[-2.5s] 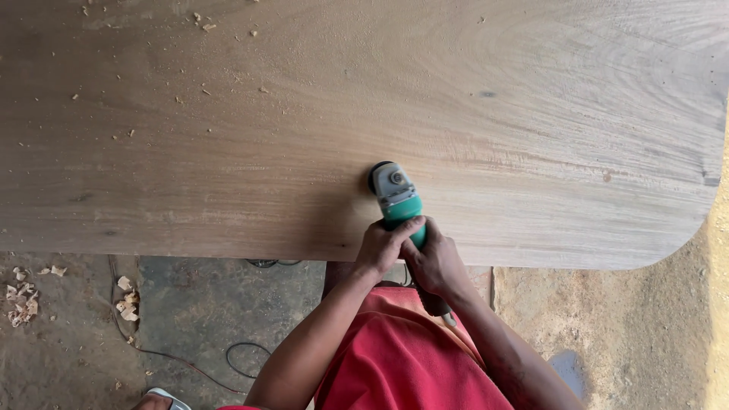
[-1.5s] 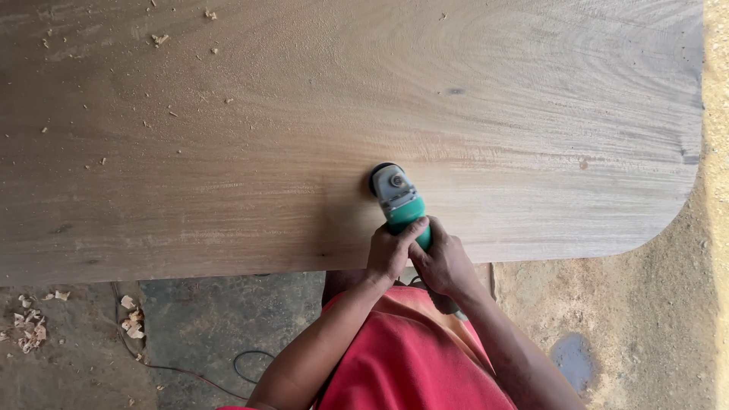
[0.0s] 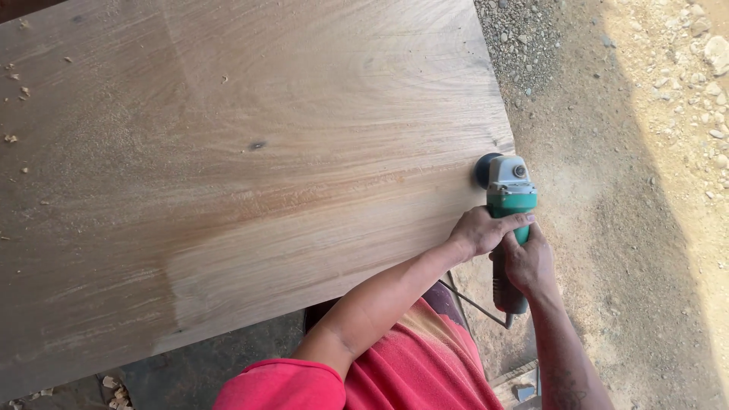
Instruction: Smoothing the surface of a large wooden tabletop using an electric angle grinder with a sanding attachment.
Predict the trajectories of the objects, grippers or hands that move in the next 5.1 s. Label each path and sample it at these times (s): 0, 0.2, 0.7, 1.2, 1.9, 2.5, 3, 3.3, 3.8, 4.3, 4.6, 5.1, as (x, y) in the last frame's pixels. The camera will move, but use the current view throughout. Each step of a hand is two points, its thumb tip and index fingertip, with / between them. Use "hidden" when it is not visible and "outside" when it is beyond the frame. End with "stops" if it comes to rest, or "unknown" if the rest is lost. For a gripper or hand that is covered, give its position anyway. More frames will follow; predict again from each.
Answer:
green and grey angle grinder: (511, 216) (531, 210) (482, 213) (405, 224) (278, 239) (357, 228) (281, 244) (222, 257) (270, 253) (271, 266) (322, 246) (229, 241)
left hand: (528, 221)/(511, 230) (550, 214)/(524, 223) (499, 216)/(480, 227) (416, 228)/(410, 237) (281, 236)/(294, 246) (364, 230)/(366, 247) (283, 245)/(292, 259) (219, 256)/(239, 265) (270, 253)/(281, 266) (266, 263)/(282, 261) (321, 249)/(327, 255) (228, 237)/(247, 251)
right hand: (502, 225)/(505, 228) (523, 214)/(521, 222) (476, 221)/(478, 225) (398, 237)/(410, 236) (275, 254)/(295, 242) (345, 243)/(361, 239) (275, 261)/(296, 251) (218, 273)/(240, 255) (261, 271)/(283, 259) (270, 286)/(283, 257) (313, 260)/(330, 253) (221, 260)/(241, 237)

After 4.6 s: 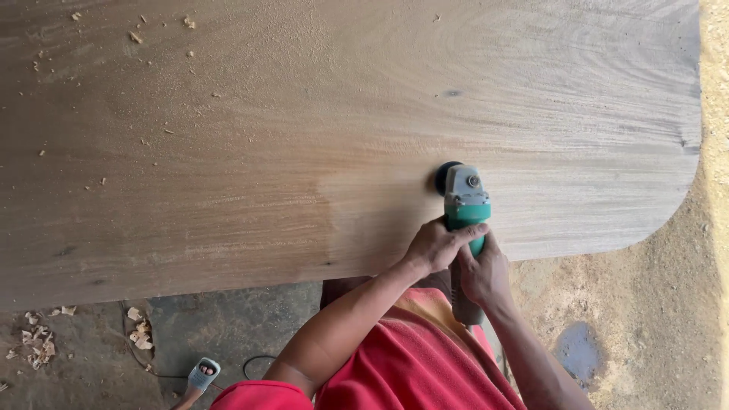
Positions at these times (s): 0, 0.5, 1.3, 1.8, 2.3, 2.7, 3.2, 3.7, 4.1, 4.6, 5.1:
green and grey angle grinder: (468, 227) (378, 203) (559, 230) (637, 230) (639, 218) (561, 220) (459, 212) (367, 213) (415, 217) (477, 214) (374, 200)
left hand: (483, 229)/(467, 237) (384, 199)/(388, 217) (580, 232)/(555, 246) (663, 235)/(630, 243) (668, 227)/(616, 233) (585, 225)/(552, 235) (475, 214)/(462, 223) (374, 210)/(378, 219) (426, 215)/(426, 228) (493, 218)/(474, 231) (382, 196)/(385, 210)
right hand: (457, 238)/(467, 236) (372, 220)/(387, 202) (547, 241)/(557, 238) (626, 241)/(624, 241) (636, 224)/(625, 229) (557, 227)/(552, 231) (453, 225)/(461, 223) (365, 227)/(380, 217) (410, 234)/(423, 221) (471, 222)/(474, 224) (371, 216)/(385, 199)

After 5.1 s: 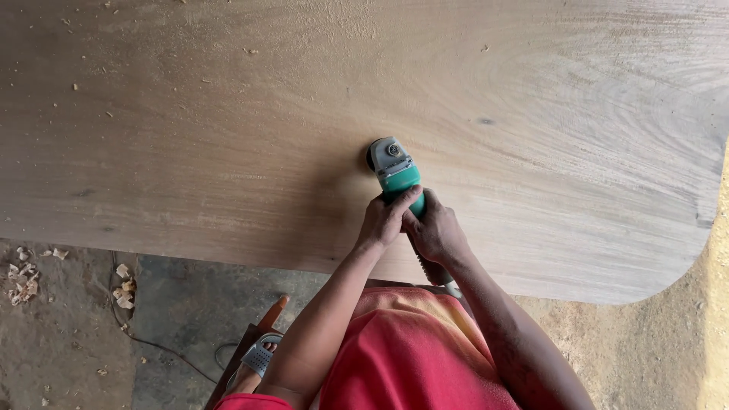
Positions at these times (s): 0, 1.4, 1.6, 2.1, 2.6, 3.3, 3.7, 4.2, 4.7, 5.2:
green and grey angle grinder: (406, 192) (466, 198) (496, 210) (586, 249) (658, 269) (660, 260) (615, 246) (530, 224) (460, 196) (446, 194)
left hand: (415, 189)/(413, 205) (479, 196)/(471, 210) (512, 209)/(500, 220) (609, 252)/(576, 266) (685, 277)/(640, 282) (687, 271)/(639, 273) (638, 253)/(595, 264) (550, 228)/(522, 237) (475, 199)/(460, 213) (456, 192)/(449, 210)
right hand: (400, 207)/(415, 195) (456, 210)/(472, 208) (486, 220)/(500, 219) (576, 257)/(579, 259) (649, 276)/(646, 276) (659, 263)/(646, 269) (610, 250)/(601, 255) (521, 230)/(524, 236) (451, 205)/(458, 208) (436, 207)/(450, 207)

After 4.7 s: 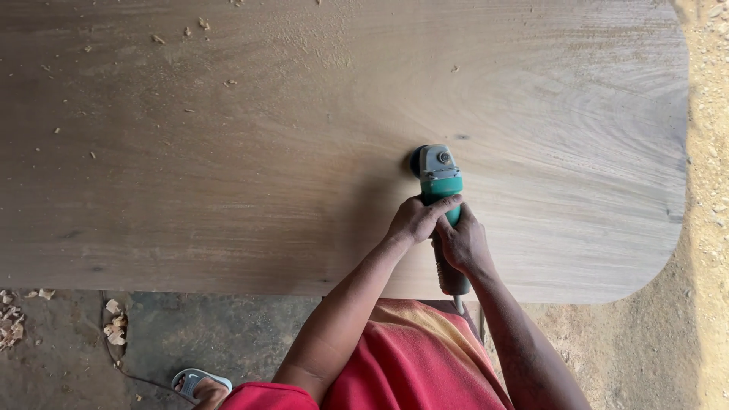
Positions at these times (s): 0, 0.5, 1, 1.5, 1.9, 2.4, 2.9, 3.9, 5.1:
green and grey angle grinder: (444, 199) (431, 199) (504, 219) (388, 183) (412, 195) (544, 229) (640, 244) (554, 211) (432, 193)
left hand: (459, 201)/(447, 216) (440, 196)/(435, 214) (520, 223)/(496, 236) (400, 182)/(397, 200) (419, 193)/(416, 209) (565, 230)/(538, 242) (663, 250)/(616, 262) (576, 216)/(540, 230) (442, 188)/(435, 200)
right hand: (436, 209)/(444, 211) (422, 212)/(436, 211) (495, 227)/(496, 232) (385, 198)/(399, 194) (405, 212)/(418, 206) (535, 237)/(539, 239) (635, 247)/(625, 256) (550, 217)/(544, 222) (425, 207)/(437, 201)

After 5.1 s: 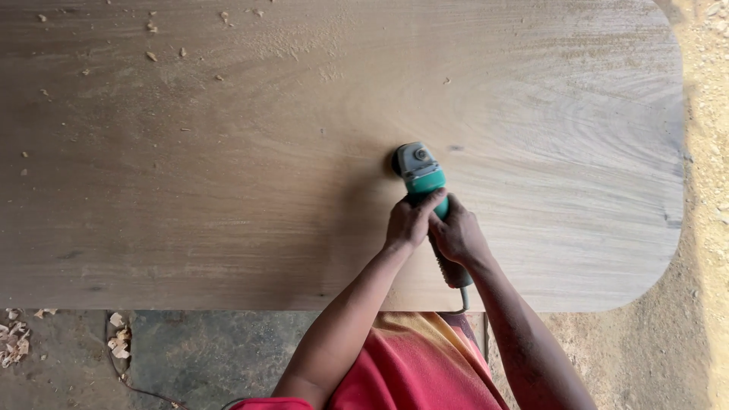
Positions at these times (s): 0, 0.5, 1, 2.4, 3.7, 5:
green and grey angle grinder: (429, 195) (506, 204) (387, 184) (592, 235) (656, 234) (424, 192)
left hand: (439, 190)/(433, 202) (525, 210)/(499, 226) (396, 181)/(397, 192) (613, 240)/(581, 253) (683, 245)/(631, 249) (439, 192)/(429, 206)
right hand: (422, 209)/(435, 203) (500, 208)/(500, 215) (382, 199)/(396, 198) (593, 241)/(584, 248) (656, 235)/(642, 243) (416, 202)/(424, 205)

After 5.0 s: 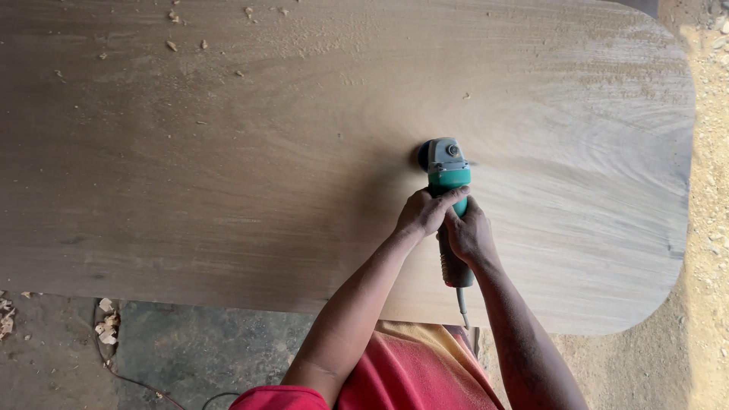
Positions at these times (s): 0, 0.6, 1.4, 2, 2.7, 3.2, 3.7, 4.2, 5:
green and grey angle grinder: (451, 191) (394, 188) (520, 208) (635, 245) (660, 242) (568, 220) (480, 205) (395, 187) (525, 208)
left hand: (468, 192)/(453, 207) (404, 183)/(401, 195) (541, 207)/(516, 218) (662, 251)/(619, 262) (689, 252)/(634, 261) (594, 224)/(558, 242) (497, 209)/(478, 225) (406, 186)/(401, 202) (544, 209)/(522, 219)
right hand: (443, 201)/(449, 205) (389, 203)/(403, 195) (514, 218)/(518, 220) (625, 251)/(621, 257) (655, 247)/(643, 253) (562, 226)/(556, 231) (472, 216)/(474, 220) (393, 201)/(403, 198) (518, 217)/(521, 220)

